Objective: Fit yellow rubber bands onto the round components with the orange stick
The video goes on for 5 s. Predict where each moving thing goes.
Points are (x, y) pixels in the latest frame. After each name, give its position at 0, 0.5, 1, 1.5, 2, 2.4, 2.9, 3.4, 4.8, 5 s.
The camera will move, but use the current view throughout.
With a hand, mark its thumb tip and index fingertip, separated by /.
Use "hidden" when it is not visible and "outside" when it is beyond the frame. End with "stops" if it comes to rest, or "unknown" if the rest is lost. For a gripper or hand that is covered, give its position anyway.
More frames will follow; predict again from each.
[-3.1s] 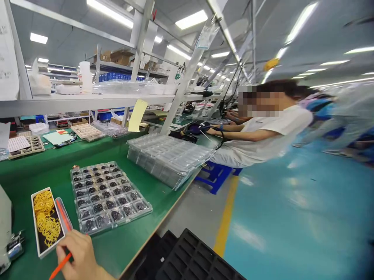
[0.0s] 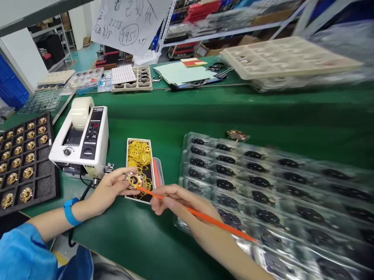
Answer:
orange stick: (196, 213) (185, 212) (186, 224) (184, 237) (175, 231) (184, 230) (199, 232) (158, 205) (158, 227) (157, 231)
round gold watch case: (134, 180) (136, 190) (136, 191) (132, 185) (135, 193) (133, 194) (133, 200) (138, 198) (138, 195) (135, 191)
left hand: (135, 180)/(140, 169) (134, 190)/(142, 175) (135, 191)/(144, 175) (136, 185)/(140, 171) (140, 193)/(143, 178) (140, 194)/(139, 182) (141, 197)/(137, 192) (137, 206)/(144, 187) (131, 196)/(141, 182) (130, 193)/(138, 177)
right hand: (163, 194)/(153, 197) (157, 198)/(154, 203) (157, 208)/(148, 212) (162, 218)/(146, 211) (154, 205)/(142, 197) (162, 211)/(147, 200) (175, 206)/(159, 206) (144, 192)/(142, 195) (141, 203)/(137, 204) (143, 209)/(135, 208)

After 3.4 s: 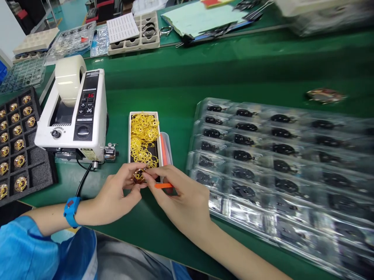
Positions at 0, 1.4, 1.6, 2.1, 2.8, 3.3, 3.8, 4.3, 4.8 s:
orange stick: (167, 186) (168, 209) (167, 215) (190, 179) (258, 195) (186, 173) (182, 171) (178, 174) (172, 177)
round gold watch case: (139, 176) (140, 173) (137, 169) (132, 166) (134, 169) (141, 174) (144, 176) (145, 176) (141, 179)
small dark gray part: hidden hidden hidden hidden hidden (147, 174) (145, 175) (145, 175) (139, 176)
left hand: (141, 188)/(149, 167) (134, 179)/(145, 162) (133, 175)/(142, 156) (130, 172)/(135, 154) (140, 180)/(142, 157) (141, 179)/(152, 159) (140, 184)/(151, 162) (149, 185)/(158, 164) (147, 177)/(146, 170)
right hand: (149, 173)/(147, 176) (146, 185)/(142, 187) (149, 192)/(140, 192) (176, 165)/(177, 174) (245, 189)/(272, 205) (153, 171)/(152, 183) (151, 173)/(151, 182) (150, 170)/(152, 181) (146, 175)/(146, 180)

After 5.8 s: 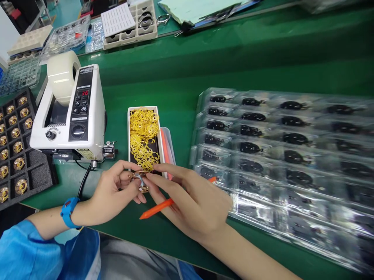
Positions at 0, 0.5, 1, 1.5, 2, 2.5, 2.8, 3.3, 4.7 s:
orange stick: (172, 201) (169, 203) (169, 206) (169, 203) (171, 213) (175, 221) (178, 200) (174, 189) (184, 191)
round gold watch case: (140, 180) (138, 183) (134, 185) (134, 181) (134, 190) (132, 190) (134, 183) (133, 181) (143, 185)
left hand: (148, 183)/(139, 174) (141, 186)/(144, 174) (142, 188)/(146, 177) (143, 185)/(141, 176) (142, 190)/(137, 184) (141, 200)/(136, 191) (149, 190)/(139, 184) (151, 185)/(138, 186) (80, 168)/(85, 175)
right hand: (154, 176)/(144, 177) (151, 182)/(140, 184) (146, 183)/(140, 186) (144, 182)/(143, 182) (149, 190)/(143, 195) (146, 195)/(158, 214) (148, 185)/(155, 207) (143, 179)/(157, 204) (154, 191)/(154, 196)

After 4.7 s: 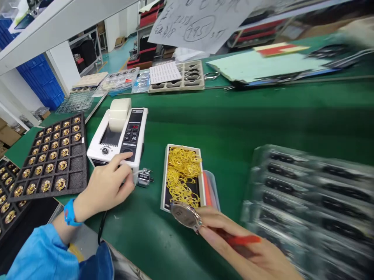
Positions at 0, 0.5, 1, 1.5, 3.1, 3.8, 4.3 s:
orange stick: (237, 240) (229, 220) (223, 218) (223, 218) hidden (256, 171) outside
round gold watch case: (186, 215) (207, 210) (209, 205) (210, 205) hidden (247, 135) (247, 135)
round gold watch case: (77, 137) (77, 137) (77, 137) (77, 137) (77, 137) (75, 137) (179, 203)
left hand: (127, 179)/(129, 186) (186, 217)/(175, 222) (182, 218)/(172, 225) (180, 217)/(170, 224) (106, 178)/(108, 169) (75, 133)/(73, 136) (189, 202)/(190, 192)
right hand: (198, 227)/(195, 236) (206, 217)/(200, 232) stops

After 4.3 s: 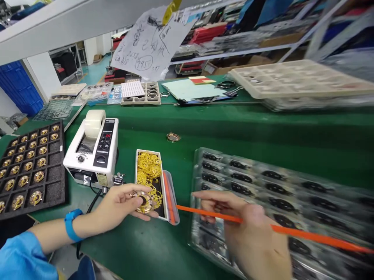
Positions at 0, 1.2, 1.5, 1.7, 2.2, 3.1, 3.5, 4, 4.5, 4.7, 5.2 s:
orange stick: (263, 226) (193, 240) (176, 250) (171, 252) (189, 245) (180, 252) (218, 237) (211, 263) (171, 229) (167, 231) (173, 233)
round gold watch case: (143, 202) (141, 196) (141, 198) (140, 198) (143, 199) (144, 206) (142, 207) (138, 210) (148, 212) stops
left hand: (150, 200)/(152, 191) (139, 199)/(149, 185) (139, 200)/(150, 187) (138, 200)/(149, 188) (142, 203)/(150, 189) (146, 201)/(153, 196) (155, 213)/(154, 203) (153, 213)/(154, 212) (148, 227)/(160, 202) (146, 225)/(160, 202) (147, 224)/(158, 201)
right hand: (231, 201)/(190, 200) (167, 224)/(157, 224) (169, 240)/(147, 231) (167, 242)/(145, 232) (165, 227)/(152, 212) (166, 228)/(148, 222) (187, 213)/(173, 208) (185, 237)/(162, 232) (157, 211)/(153, 213) (157, 214)/(155, 220) (160, 212)/(154, 212)

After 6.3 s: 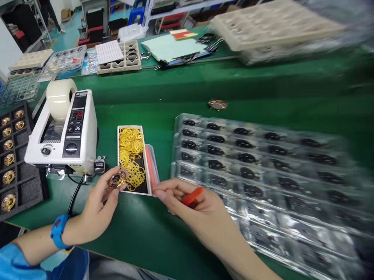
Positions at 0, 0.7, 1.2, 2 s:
orange stick: (192, 197) (245, 168) (174, 185) (156, 188)
round gold watch case: (117, 180) (118, 179) (124, 185) (129, 190)
small dark gray part: hidden hidden (147, 189) (128, 190)
left hand: (116, 188)/(119, 167) (118, 187)/(122, 169) (127, 195)/(132, 172) (129, 200)/(139, 179)
right hand: (153, 189)/(154, 197) (217, 164)/(207, 165) (149, 187)/(151, 198) (136, 186)/(136, 195)

